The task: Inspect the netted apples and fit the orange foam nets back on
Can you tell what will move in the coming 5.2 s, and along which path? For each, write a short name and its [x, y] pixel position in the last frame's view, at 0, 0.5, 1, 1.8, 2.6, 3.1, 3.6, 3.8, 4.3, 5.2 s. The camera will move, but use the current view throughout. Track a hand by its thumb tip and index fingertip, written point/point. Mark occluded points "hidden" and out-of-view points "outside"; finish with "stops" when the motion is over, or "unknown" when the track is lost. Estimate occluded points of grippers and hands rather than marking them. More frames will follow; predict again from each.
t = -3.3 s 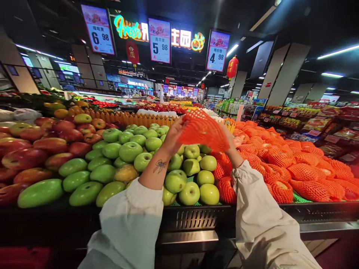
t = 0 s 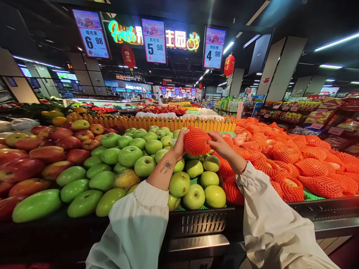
orange foam net: [197, 142] [199, 142] [210, 132] [199, 135] [200, 140] [198, 141] [201, 141] [199, 140] [200, 139] [255, 130]
red apple: [197, 142] [199, 142] [210, 132] [199, 136] [200, 141] [198, 142] [201, 143] [200, 140] [201, 140] [255, 132]
left hand: [190, 128]/[198, 134] [191, 129]/[197, 134] [205, 140]/[199, 135] [195, 130]/[197, 132] [197, 133]/[198, 135] [192, 129]/[195, 132] [197, 131]/[201, 134] [195, 128]/[198, 130] stops
right hand: [203, 142]/[200, 134] [200, 153]/[200, 129] [205, 137]/[212, 123] [205, 141]/[204, 124] [203, 155]/[199, 130] [207, 140]/[204, 132] [206, 141]/[202, 136] [210, 139]/[206, 125] [196, 158]/[201, 126] unknown

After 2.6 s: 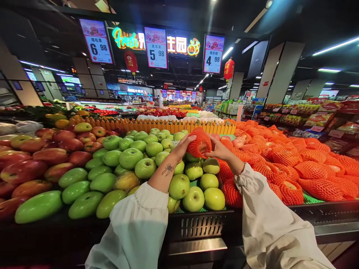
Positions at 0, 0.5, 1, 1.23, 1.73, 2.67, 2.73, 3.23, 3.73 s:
orange foam net: [199, 143] [198, 143] [200, 144] [198, 142] [199, 141] [254, 133] stops
red apple: [200, 143] [198, 145] [201, 145] [199, 143] [200, 142] [254, 134] stops
left hand: [196, 136]/[198, 138] [191, 132]/[195, 135] [197, 134]/[201, 137] [195, 131]/[197, 133] [195, 130]/[198, 136] [197, 131]/[202, 138] [196, 131]/[202, 138] [196, 130]/[204, 141] [204, 140]/[206, 145]
right hand: [202, 157]/[198, 133] [206, 143]/[204, 134] [205, 144]/[202, 139] [209, 142]/[206, 128] [195, 160]/[200, 129] unknown

